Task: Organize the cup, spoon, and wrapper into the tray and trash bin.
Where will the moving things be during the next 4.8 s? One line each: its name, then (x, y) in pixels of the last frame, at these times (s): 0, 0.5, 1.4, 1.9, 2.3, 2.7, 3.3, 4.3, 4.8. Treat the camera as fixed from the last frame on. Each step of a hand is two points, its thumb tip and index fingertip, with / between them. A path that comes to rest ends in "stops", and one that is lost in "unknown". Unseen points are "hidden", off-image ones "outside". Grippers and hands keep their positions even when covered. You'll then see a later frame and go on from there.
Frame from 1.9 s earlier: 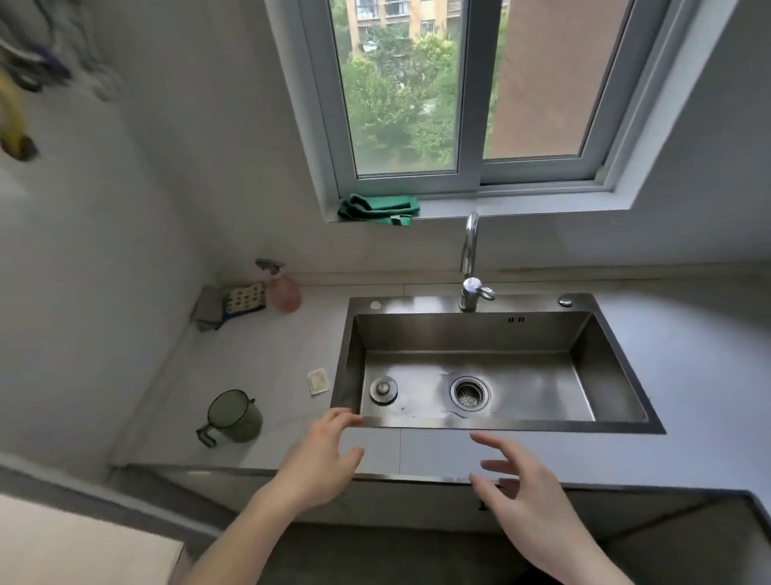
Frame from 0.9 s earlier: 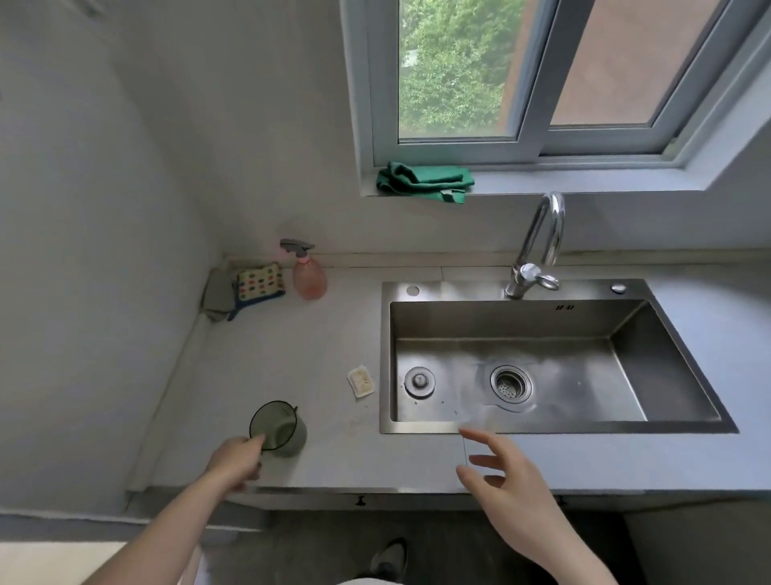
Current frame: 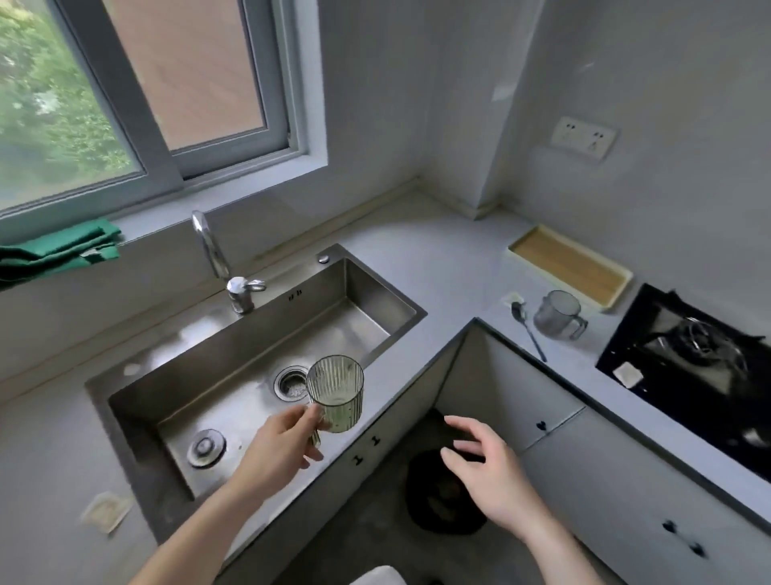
green ribbed mug: (336, 392) (452, 351) (508, 309) (524, 307) stops
left hand: (315, 407)/(326, 428) (442, 365)/(451, 382) (499, 308)/(499, 317) (519, 304)/(515, 312) (536, 299)/(539, 297) (661, 359)/(674, 357) outside outside outside
right hand: (444, 450)/(443, 420) (576, 413)/(577, 387) (582, 337)/(590, 326) (589, 339)/(599, 331) (608, 355)/(619, 344) (742, 451)/(761, 431) outside outside outside

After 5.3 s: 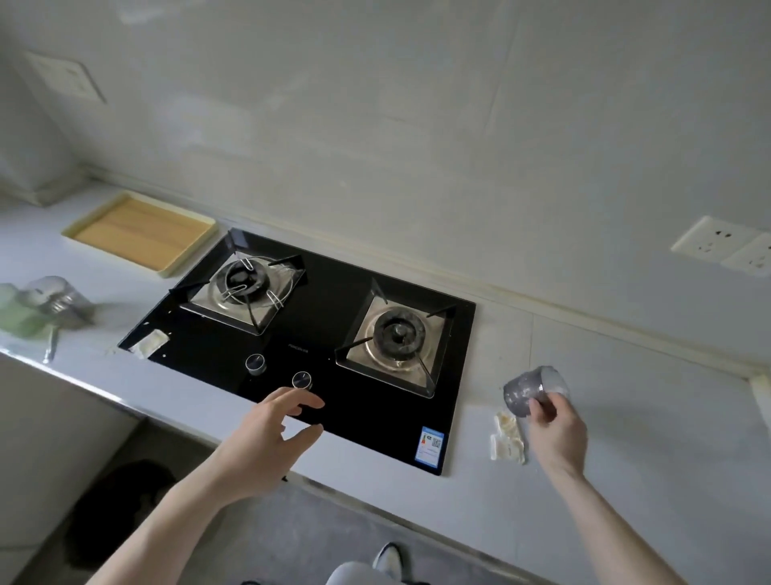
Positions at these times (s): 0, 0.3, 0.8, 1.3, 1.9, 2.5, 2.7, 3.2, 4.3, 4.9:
green ribbed mug: (17, 311) (17, 311) (17, 311) (17, 311) (17, 311) (17, 311) (17, 311) (17, 311) (17, 311) (1, 315)
gray transparent mug: (60, 302) (60, 302) (60, 302) (60, 302) (60, 302) (60, 302) (60, 302) (60, 302) (60, 302) (54, 269)
dark textured glass tumbler: (534, 391) (364, 375) (124, 387) (68, 333) (86, 276) (79, 274) (98, 247) (138, 237) (138, 244) (138, 244)
left hand: (319, 422)/(326, 402) (234, 415)/(244, 394) outside outside outside outside outside outside outside outside
right hand: (534, 405)/(537, 407) (364, 394)/(364, 394) (113, 410)/(108, 406) (53, 348)/(53, 341) (68, 286)/(76, 279) (58, 283)/(68, 278) (78, 253)/(90, 247) (123, 240)/(130, 236) (46, 305)/(58, 298) (52, 271)/(51, 271)

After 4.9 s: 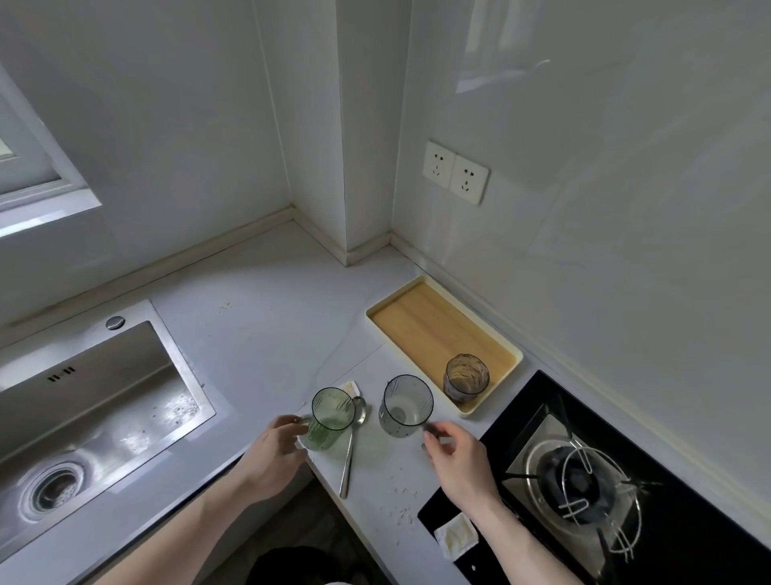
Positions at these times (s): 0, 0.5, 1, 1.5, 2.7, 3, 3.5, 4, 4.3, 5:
green ribbed mug: (328, 417) (327, 395) (320, 390) (312, 391) (385, 307) (401, 305) (401, 314) stops
gray transparent mug: (406, 405) (468, 320) (424, 336) (437, 343) stops
metal spoon: (352, 446) (352, 446) (352, 446) (352, 446) (352, 446) (352, 446) (352, 446) (352, 446) (359, 446) (506, 356)
left hand: (302, 447)/(308, 429) (300, 408)/(311, 391) (280, 384)/(283, 388) (273, 389)/(272, 380) (370, 311)/(375, 320) (386, 310)/(392, 320) (387, 317)/(386, 324) (294, 386)/(304, 382) (275, 401)/(285, 396) (285, 410)/(301, 383)
right hand: (426, 433)/(424, 432) (487, 346)/(482, 348) (452, 335)/(452, 335) (473, 348)/(461, 335) (417, 442)/(418, 416) (399, 466)/(402, 441) (394, 478)/(399, 457) (348, 447)/(361, 443) (355, 446)/(355, 450) (491, 355)/(492, 356)

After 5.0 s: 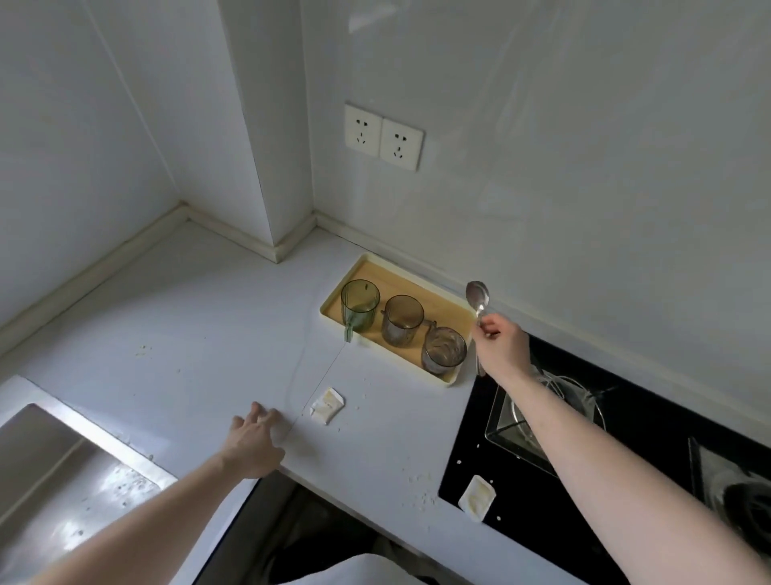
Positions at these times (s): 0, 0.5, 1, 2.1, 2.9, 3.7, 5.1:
metal spoon: (479, 321) (455, 300) hidden hidden hidden hidden hidden
small white wrapper: (326, 405) (326, 405) (326, 405) (326, 405) (326, 405) (326, 405) outside
small white wrapper: (477, 498) (477, 498) (477, 498) (477, 498) (477, 498) (480, 494) (442, 577)
left hand: (272, 451)/(276, 413) (263, 448)/(274, 413) (263, 449)/(274, 409) (271, 460)/(271, 420) outside/(317, 520) (353, 569)/(353, 512) outside
right hand: (474, 327)/(474, 328) (464, 306)/(456, 298) (431, 311)/(429, 307) (411, 482)/(410, 458) (449, 564)/(445, 538) (480, 553)/(478, 498) outside/(449, 584)

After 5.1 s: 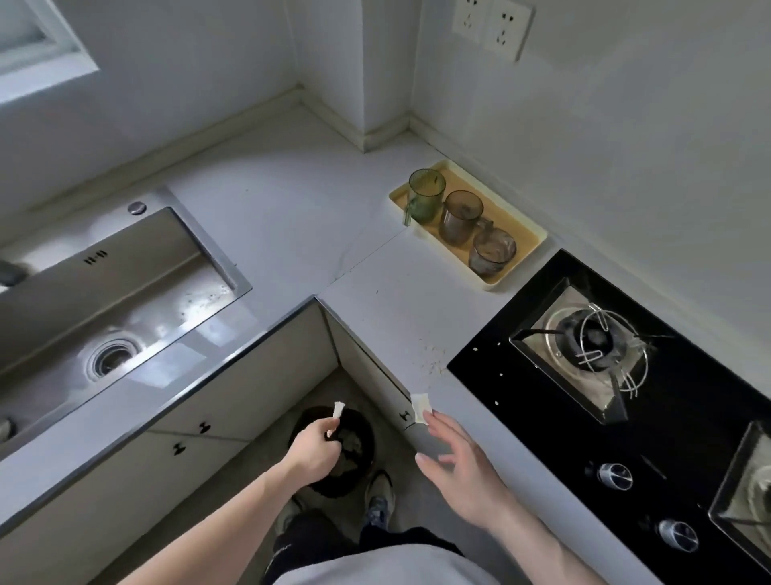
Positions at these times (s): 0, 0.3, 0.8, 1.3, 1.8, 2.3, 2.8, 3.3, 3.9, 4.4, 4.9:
small white wrapper: (420, 408) (387, 428) (321, 446) hidden hidden hidden hidden hidden hidden hidden hidden
small white wrapper: hidden hidden outside outside outside outside outside outside (135, 486) (278, 468) hidden
left hand: (329, 449)/(337, 421) (298, 465)/(311, 438) (207, 530)/(226, 483) (79, 542)/(99, 489) outside outside outside outside (70, 553)/(110, 492) (252, 502)/(264, 471) (288, 481)/(312, 445)
right hand: (420, 452)/(423, 409) (387, 469)/(390, 427) (324, 476)/(324, 442) (189, 486)/(177, 448) outside outside outside outside (182, 573)/(186, 540) (329, 552)/(338, 521) (391, 564)/(405, 532)

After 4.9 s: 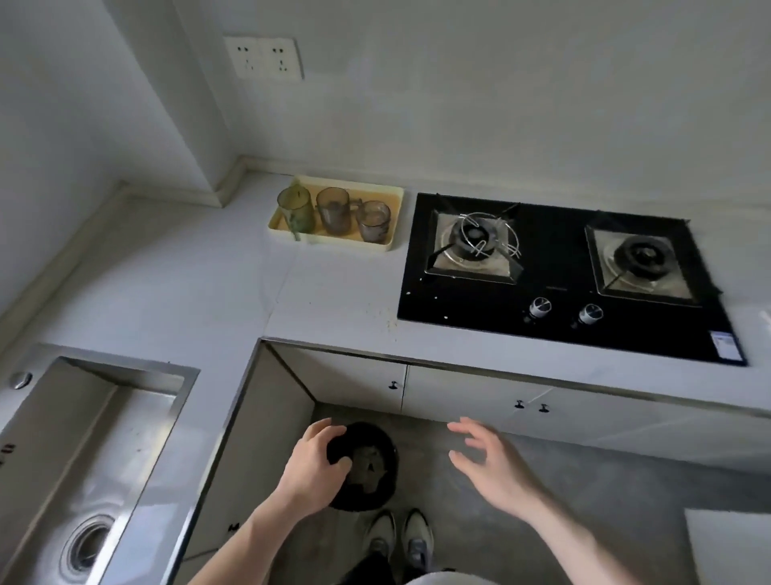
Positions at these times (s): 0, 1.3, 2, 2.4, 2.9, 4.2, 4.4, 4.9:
crumpled white wrapper: hidden outside outside outside outside (727, 326) (703, 330) (667, 339)
left hand: (344, 462)/(344, 428) outside outside outside outside outside/(756, 330) (769, 373)/(728, 333) (728, 386)/(689, 346)
right hand: (452, 451)/(447, 426) outside outside outside outside outside outside outside

